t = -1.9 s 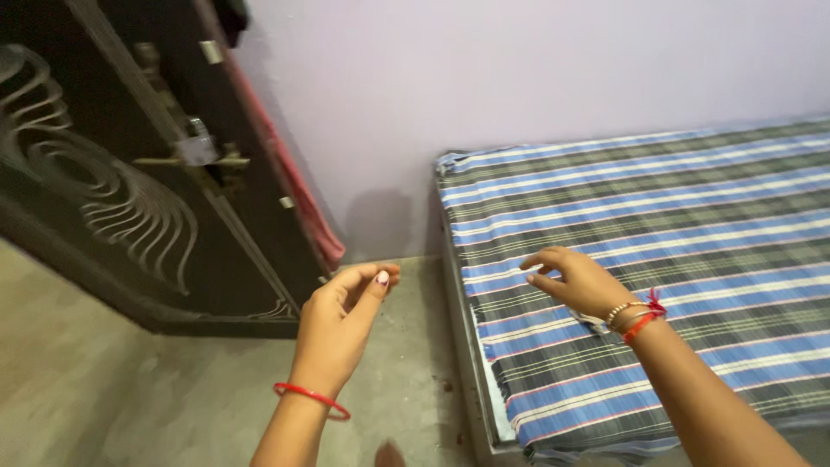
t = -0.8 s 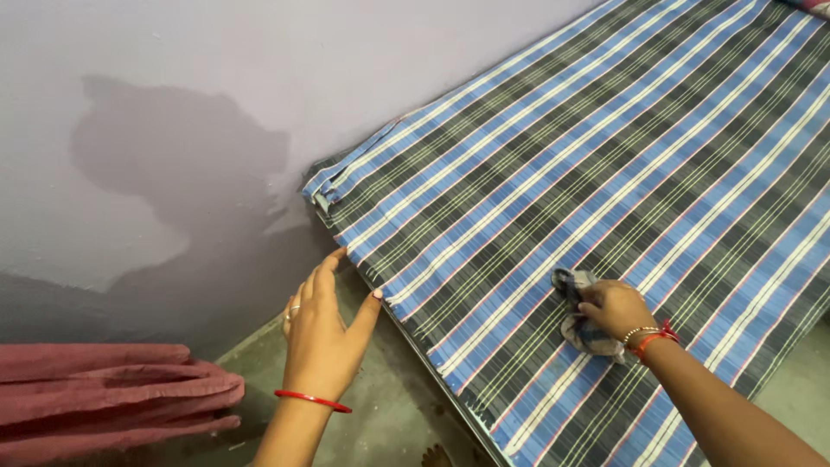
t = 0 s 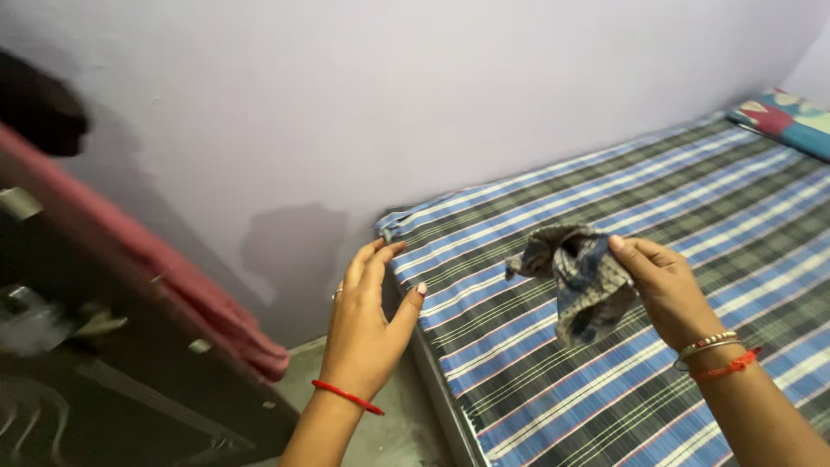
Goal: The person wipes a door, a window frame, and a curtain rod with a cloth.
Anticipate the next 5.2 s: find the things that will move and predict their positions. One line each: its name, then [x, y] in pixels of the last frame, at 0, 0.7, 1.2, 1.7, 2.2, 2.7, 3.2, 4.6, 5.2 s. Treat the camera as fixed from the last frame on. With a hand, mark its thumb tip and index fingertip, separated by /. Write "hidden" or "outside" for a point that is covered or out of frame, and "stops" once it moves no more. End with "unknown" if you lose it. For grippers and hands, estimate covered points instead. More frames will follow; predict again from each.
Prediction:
left hand: [419, 289]/[398, 246] outside unknown
right hand: [617, 243]/[601, 256] [162, 194]/[168, 146] outside unknown

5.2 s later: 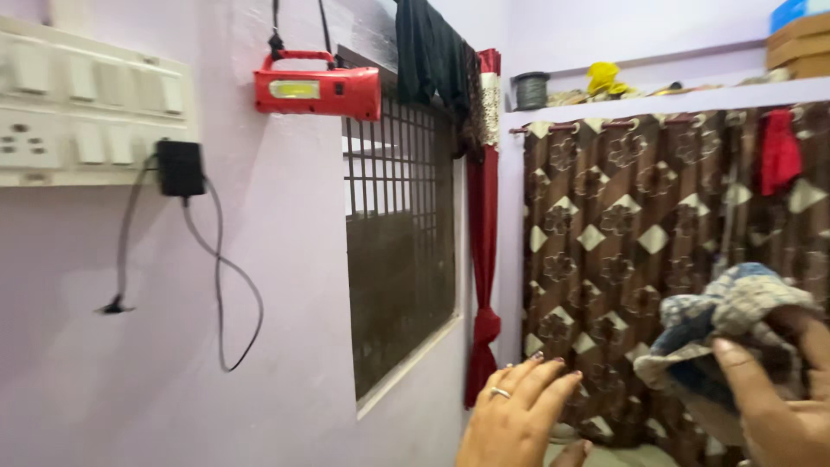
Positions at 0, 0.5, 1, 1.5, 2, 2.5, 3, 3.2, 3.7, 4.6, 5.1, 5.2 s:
blue and beige checked cloth: [720, 340] [557, 236] [451, 190] [407, 138] [363, 92] [361, 106] [361, 112] [357, 106] [358, 111] [351, 117] [364, 125] [364, 123]
left hand: [585, 447]/[571, 374] [506, 276]/[507, 271] [417, 226]/[415, 209] [369, 131]/[369, 108] unknown
right hand: [726, 348]/[753, 316] [555, 238]/[565, 219] [446, 207]/[452, 193] [409, 144]/[410, 130] [358, 96]/[363, 79] [341, 82]/[342, 62] [338, 88]/[338, 76] [337, 81]/[337, 65] [336, 86]/[336, 69] [327, 83]/[325, 73] [351, 91]/[346, 85] [352, 92]/[348, 80]

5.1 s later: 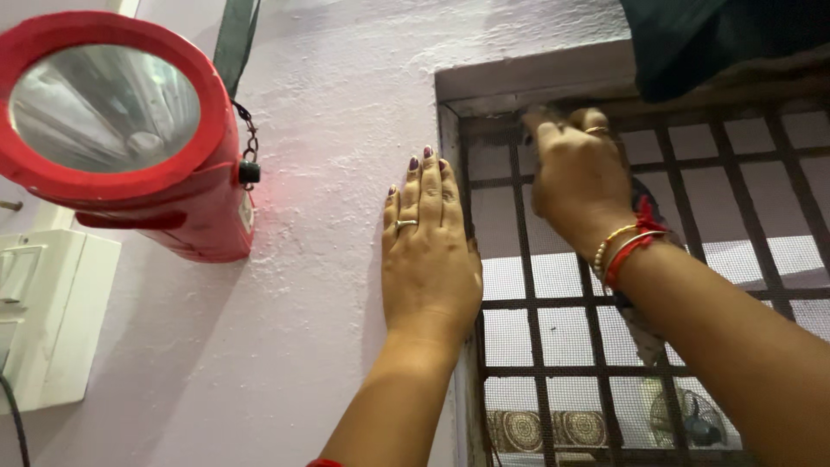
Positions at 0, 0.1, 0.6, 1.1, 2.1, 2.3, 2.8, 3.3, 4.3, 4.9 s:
blue and beige checked cloth: [638, 221] [637, 216] [598, 221] [639, 213] [595, 202] [606, 202] [622, 235] [596, 204] [592, 231] [601, 220]
right hand: [559, 155]/[551, 150] [561, 157]/[549, 136] [499, 163]/[488, 149] [560, 138]/[545, 117] [505, 164]/[474, 127] [504, 163]/[471, 124] [518, 236]/[472, 210] [507, 176]/[470, 135] [489, 214]/[460, 173] [497, 204]/[470, 173]

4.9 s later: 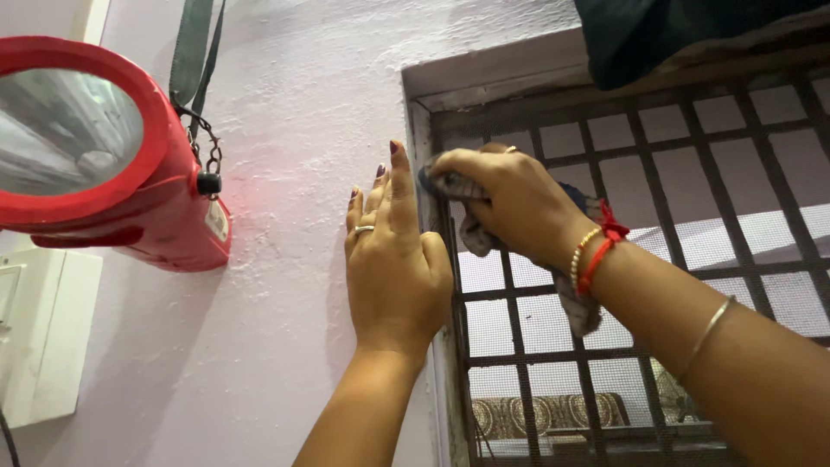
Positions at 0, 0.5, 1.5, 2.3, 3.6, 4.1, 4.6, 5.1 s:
blue and beige checked cloth: [571, 208] [560, 246] [596, 246] [578, 215] [606, 269] [579, 219] [597, 269] [704, 249]
left hand: [421, 237]/[390, 143] [419, 233]/[412, 151] [418, 235]/[417, 170] [420, 234]/[423, 196] [420, 240]/[432, 214] [421, 232]/[437, 203] [458, 232]/[447, 161] [522, 209]/[491, 156]
right hand: [470, 198]/[440, 169] [465, 270]/[434, 238] [482, 276]/[462, 250] [471, 187]/[440, 169] [567, 157]/[577, 159] [482, 185]/[452, 142] [576, 156]/[544, 108] [683, 137]/[639, 84]

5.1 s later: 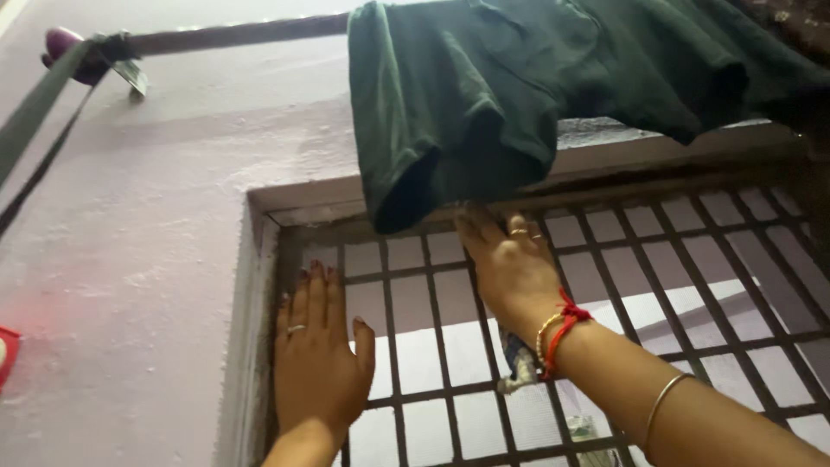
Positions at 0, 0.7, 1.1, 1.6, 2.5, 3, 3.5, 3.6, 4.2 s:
blue and beige checked cloth: [516, 357] [499, 362] [528, 353] [509, 321] [472, 349] [461, 377] [440, 402] [449, 383] [465, 360]
left hand: [357, 322]/[331, 271] [351, 326]/[322, 274] [354, 335]/[325, 283] [350, 333]/[320, 284] [346, 333]/[317, 287] [355, 341]/[320, 292] [352, 361]/[321, 306] [353, 363]/[321, 308] [352, 390]/[327, 319]
right hand: [495, 258]/[459, 213] [487, 265]/[469, 241] [519, 263]/[512, 258] [421, 297]/[408, 277] [393, 300]/[363, 263] [422, 287]/[397, 239] [425, 299]/[402, 269] [413, 305]/[389, 270] [390, 306]/[345, 275]

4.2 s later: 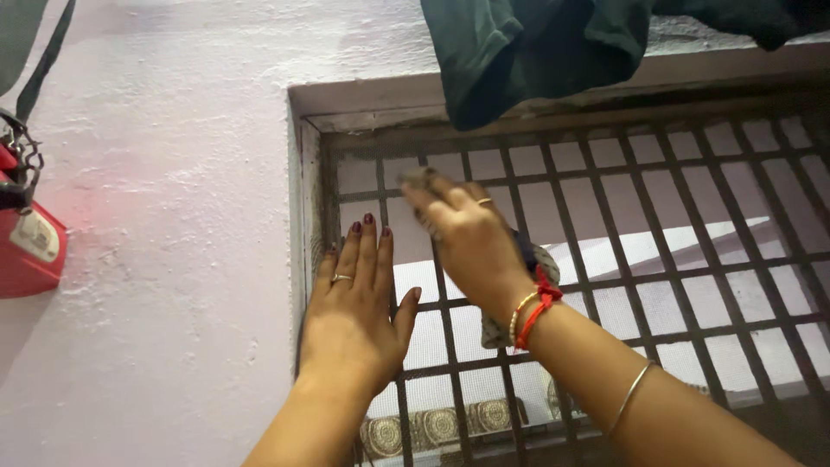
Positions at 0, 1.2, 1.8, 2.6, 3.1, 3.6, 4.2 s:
blue and beige checked cloth: [525, 266] [491, 318] [556, 322] [492, 276] [471, 269] [535, 268] [504, 283]
left hand: [415, 292]/[385, 227] [395, 327]/[350, 258] [389, 329]/[352, 255] [391, 327]/[352, 256] [393, 326]/[352, 256] [453, 281]/[393, 207] [479, 287]/[419, 209]
right hand: [447, 215]/[403, 182] [434, 235]/[390, 208] [494, 239]/[487, 220] [470, 192]/[453, 167] [420, 190]/[394, 152] [508, 177]/[511, 139] [481, 179]/[485, 174]

